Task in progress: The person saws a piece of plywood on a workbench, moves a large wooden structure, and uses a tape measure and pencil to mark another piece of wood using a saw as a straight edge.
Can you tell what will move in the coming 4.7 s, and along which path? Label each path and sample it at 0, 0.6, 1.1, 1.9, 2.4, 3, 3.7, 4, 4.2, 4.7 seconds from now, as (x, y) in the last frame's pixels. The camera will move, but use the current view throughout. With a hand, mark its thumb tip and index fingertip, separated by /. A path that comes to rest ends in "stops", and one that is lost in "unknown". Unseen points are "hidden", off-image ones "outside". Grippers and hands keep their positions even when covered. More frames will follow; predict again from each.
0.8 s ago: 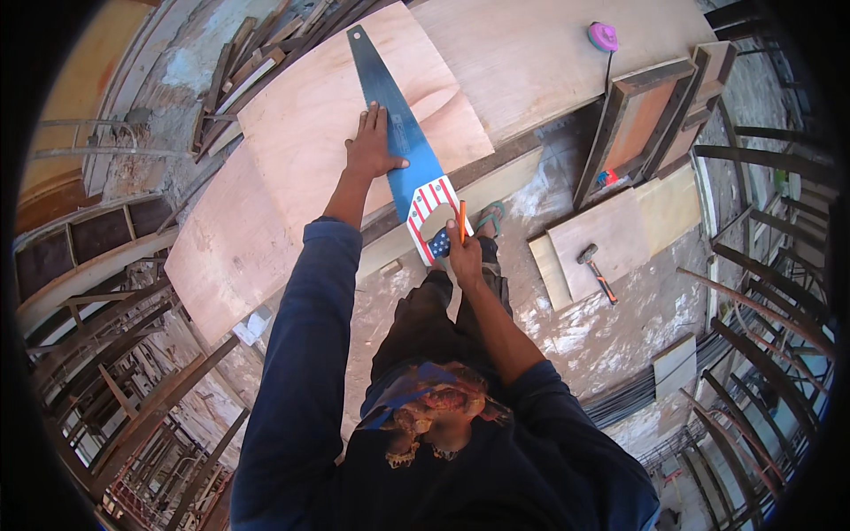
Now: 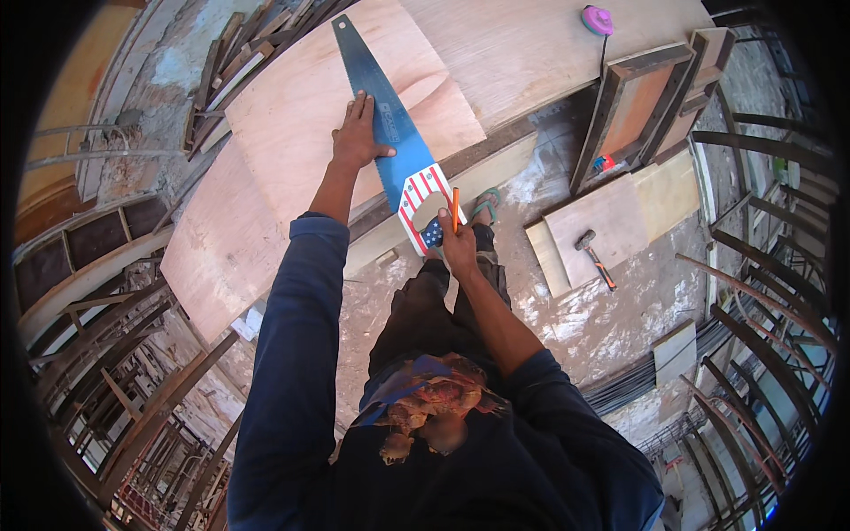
hand saw with stars-and-stripes handle: (396, 139) (402, 138) (402, 136) (404, 136) (397, 124) (404, 118) (398, 117) stops
orange carpenter pencil: (456, 210) (493, 173) (473, 142) (442, 105) (430, 93) outside stops
left hand: (391, 155)/(370, 95) (397, 152)/(375, 93) (397, 155)/(374, 96) (399, 154)/(375, 92) (397, 156)/(372, 93) (395, 133)/(380, 95) (398, 134)/(378, 95) (390, 104)/(370, 71) (378, 103)/(348, 40) (380, 109)/(352, 40)
right hand: (443, 212)/(443, 238) (464, 165)/(459, 172) (447, 148)/(453, 157) (426, 119)/(439, 126) (419, 108)/(424, 110) (353, 10)/(364, 12) stops

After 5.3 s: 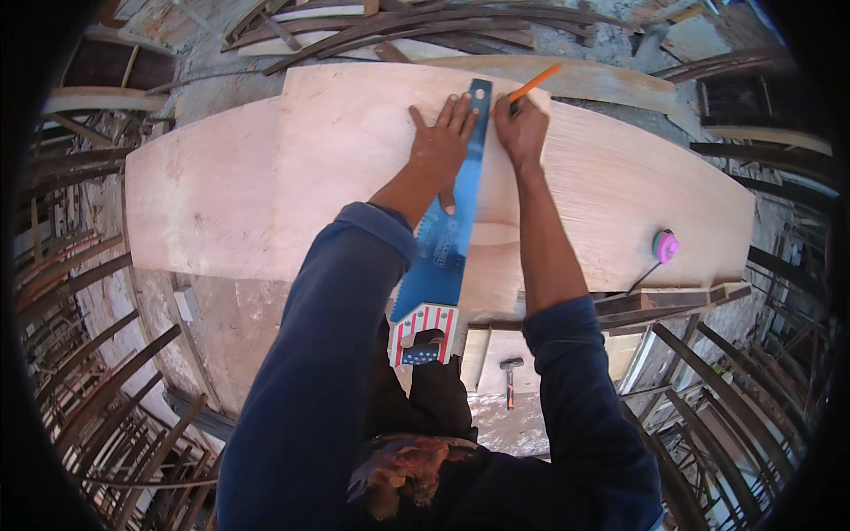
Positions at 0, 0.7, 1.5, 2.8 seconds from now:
hand saw with stars-and-stripes handle: (449, 226) (436, 232) (602, 225) (613, 245)
orange carpenter pencil: (531, 84) (455, 329) (592, 308) (626, 293)
small plywood sheet with a knot: (406, 173) (406, 173) (391, 161) (411, 163)
left hand: (445, 205)/(473, 110) (439, 206)/(458, 114) (314, 279)/(276, 258) (324, 241)/(321, 245)
right hand: (503, 93)/(508, 106) (425, 332)/(429, 324) (577, 282)/(569, 290) (513, 235)/(516, 239)

